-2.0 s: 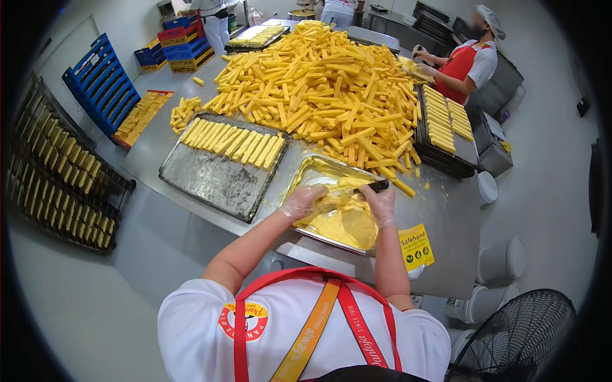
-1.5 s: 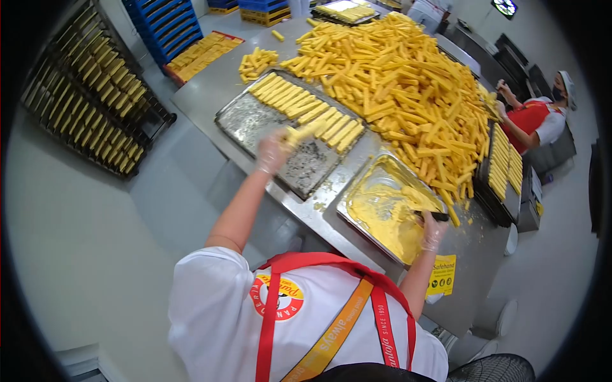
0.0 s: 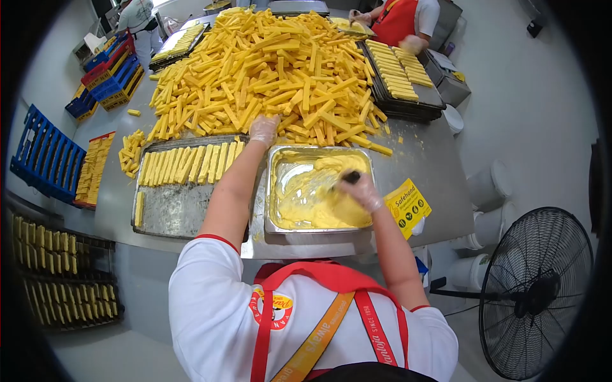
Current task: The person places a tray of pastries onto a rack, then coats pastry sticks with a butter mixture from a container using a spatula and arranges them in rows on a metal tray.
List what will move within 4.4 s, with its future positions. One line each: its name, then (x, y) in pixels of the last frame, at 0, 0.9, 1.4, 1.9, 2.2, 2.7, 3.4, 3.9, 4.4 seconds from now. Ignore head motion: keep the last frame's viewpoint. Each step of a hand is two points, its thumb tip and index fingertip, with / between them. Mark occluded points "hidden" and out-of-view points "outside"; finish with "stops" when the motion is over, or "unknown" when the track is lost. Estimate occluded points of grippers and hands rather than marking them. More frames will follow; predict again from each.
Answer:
black-handled spatula: (344, 182) (355, 186) (349, 170) (353, 170) (353, 170) (309, 193) (340, 179) (358, 169) (333, 188)
yellow pastry stick: hidden (276, 124) (315, 181) (318, 185) (316, 194) (231, 182) (143, 208) (150, 209) (150, 209)
left hand: (274, 129)/(274, 118) (269, 131)/(264, 127) (307, 193)/(303, 182) (307, 199)/(299, 185) (301, 204)/(298, 197) (226, 202)/(220, 196) (143, 223)/(139, 223) (195, 177)/(181, 169) (312, 125)/(305, 117)
right hand: (339, 184)/(341, 180) (353, 191)/(354, 184) (344, 174)/(346, 171) (348, 169)/(353, 168) (347, 170)/(350, 172) (302, 197)/(309, 197) (334, 178)/(339, 176) (349, 171)/(353, 169) (332, 187)/(334, 180)

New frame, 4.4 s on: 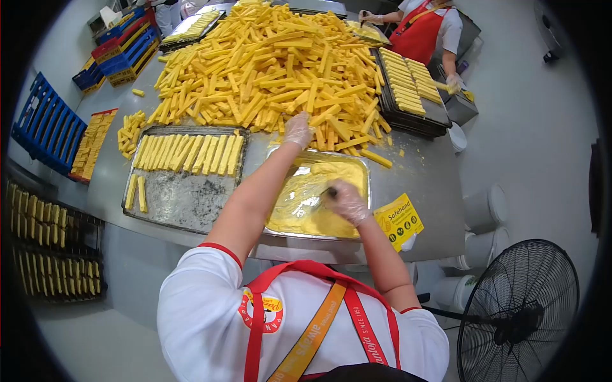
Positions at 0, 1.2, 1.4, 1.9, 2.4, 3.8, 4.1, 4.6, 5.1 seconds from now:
black-handled spatula: (327, 196) (346, 177) (345, 183) (349, 173) (353, 183) (338, 191) (311, 161) (301, 204) (285, 175)
yellow pastry stick: hidden (305, 182) (305, 181) (308, 189) (229, 171) (143, 189) stops
left hand: (314, 127)/(308, 118) (297, 193)/(293, 185) (296, 191)/(291, 184) (290, 199)/(298, 193) (218, 195)/(215, 191) (151, 204)/(141, 201) (239, 197)/(239, 199) (257, 203)/(258, 203) (259, 200)/(259, 200)
right hand: (326, 194)/(329, 187) (341, 177)/(344, 179) (340, 181)/(341, 181) (341, 171)/(345, 173) (344, 180)/(347, 173) (330, 191)/(333, 189) (303, 162)/(305, 157) (296, 210)/(294, 203) (279, 183)/(281, 180)

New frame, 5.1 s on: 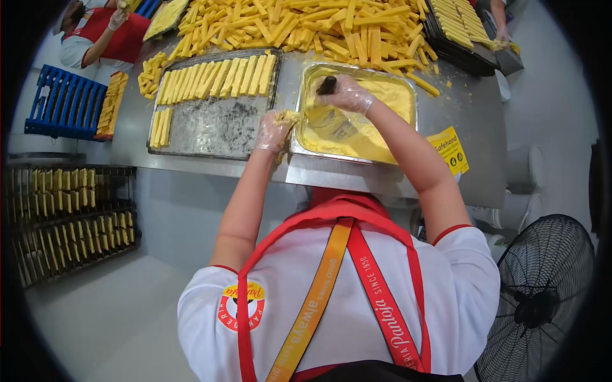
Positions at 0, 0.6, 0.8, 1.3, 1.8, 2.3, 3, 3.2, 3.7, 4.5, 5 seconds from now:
black-handled spatula: (324, 91) (316, 106) (311, 109) (346, 122) (326, 110) (363, 109) (378, 112) (379, 120) (327, 114) (355, 102) (335, 92)
right hand: (317, 99)/(319, 96) (306, 107)/(306, 105) (300, 108)/(307, 113) (329, 113)/(340, 124) (309, 105)/(319, 106) (356, 109)/(364, 110) (372, 121)/(376, 117) (378, 134)/(380, 125) (316, 113)/(324, 116) (354, 96)/(356, 98) (332, 86)/(334, 85)

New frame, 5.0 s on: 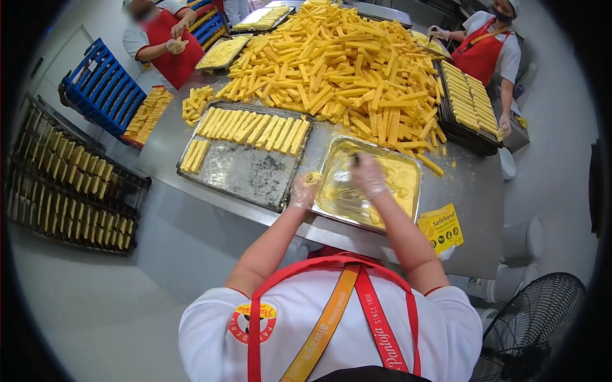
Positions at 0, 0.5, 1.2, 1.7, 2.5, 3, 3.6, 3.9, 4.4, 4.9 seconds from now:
black-handled spatula: (355, 164) (347, 152) (337, 163) (324, 189) (393, 176) (388, 198) (402, 179) (403, 172) (397, 170) (395, 171)
yellow pastry stick: hidden hidden hidden hidden hidden hidden (376, 134) (366, 174) (363, 173) (359, 177)
left hand: (319, 179)/(321, 178) (320, 178)/(320, 178) (318, 179)/(318, 177) (320, 181)/(323, 179) (318, 179)/(322, 176) (371, 152)/(376, 138) (376, 131)/(381, 117) (353, 180)/(352, 166) (349, 181)/(348, 163) (347, 180)/(344, 177)
right hand: (353, 158)/(354, 158) (343, 146)/(345, 146) (336, 159)/(333, 150) (317, 190)/(323, 188) (386, 178)/(387, 180) (387, 198)/(391, 193) (393, 181)/(397, 178) (396, 172)/(400, 170) (395, 166)/(394, 167) (388, 170)/(390, 172)

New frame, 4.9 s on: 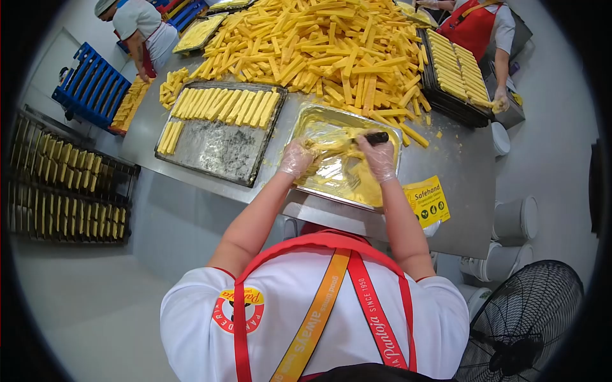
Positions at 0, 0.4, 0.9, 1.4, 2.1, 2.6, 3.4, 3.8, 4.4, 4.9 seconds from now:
black-handled spatula: (367, 139) (373, 141) (375, 142) (352, 156) (356, 165) (383, 142) (372, 135) (372, 138) (378, 138) (377, 139)
yellow pastry stick: (331, 147) (323, 146) (179, 138) stops
yellow pastry stick: hidden hidden hidden hidden hidden (329, 122) (333, 145) (334, 144) (333, 151) (297, 141)
left hand: (316, 150)/(313, 147) (311, 151)/(308, 150) (173, 152)/(171, 150) (230, 117)/(221, 107) (341, 95)/(335, 90) (320, 128)/(322, 119) (316, 146)/(316, 131) (318, 148)/(317, 138) (316, 156)/(320, 147) (281, 148)/(283, 138)
right hand: (359, 138)/(361, 140) (365, 140)/(369, 141) (367, 137)/(376, 130) (344, 158)/(350, 158) (351, 166)/(354, 162) (373, 144)/(379, 141) (364, 132)/(364, 133) (366, 135)/(365, 138) (370, 138)/(373, 137) (370, 134)/(377, 131)

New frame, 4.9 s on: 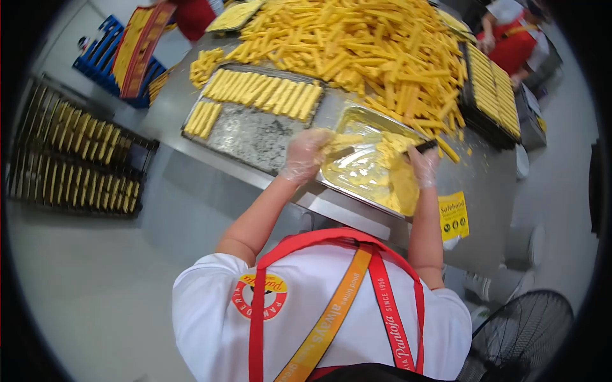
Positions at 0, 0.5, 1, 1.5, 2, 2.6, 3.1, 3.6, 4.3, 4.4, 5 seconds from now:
black-handled spatula: (417, 150) (411, 151) (401, 148) (390, 154) (398, 153) (393, 159) (408, 142) (419, 149) (415, 155) (420, 153) (414, 153)
yellow pastry stick: (342, 141) (219, 121) stops
yellow pastry stick: hidden hidden hidden hidden hidden hidden (381, 75) (371, 151) (373, 151) (373, 151) (357, 160)
left hand: (326, 146)/(330, 136) (213, 136)/(208, 133) (350, 98)/(350, 81) (400, 114)/(394, 103) (398, 113)/(390, 99) (391, 85)/(384, 76) (366, 81)/(364, 76) (360, 152)/(361, 136) (356, 149)/(358, 135) (360, 153)/(362, 138) (345, 157)/(343, 147)
right hand: (411, 144)/(418, 141) (401, 147)/(406, 149) (398, 142)/(403, 143) (386, 155)/(392, 157) (392, 153)/(399, 157) (389, 157)/(395, 159) (402, 145)/(405, 145) (414, 148)/(420, 150) (408, 153)/(412, 156) (414, 147)/(410, 148) (407, 148)/(411, 152)

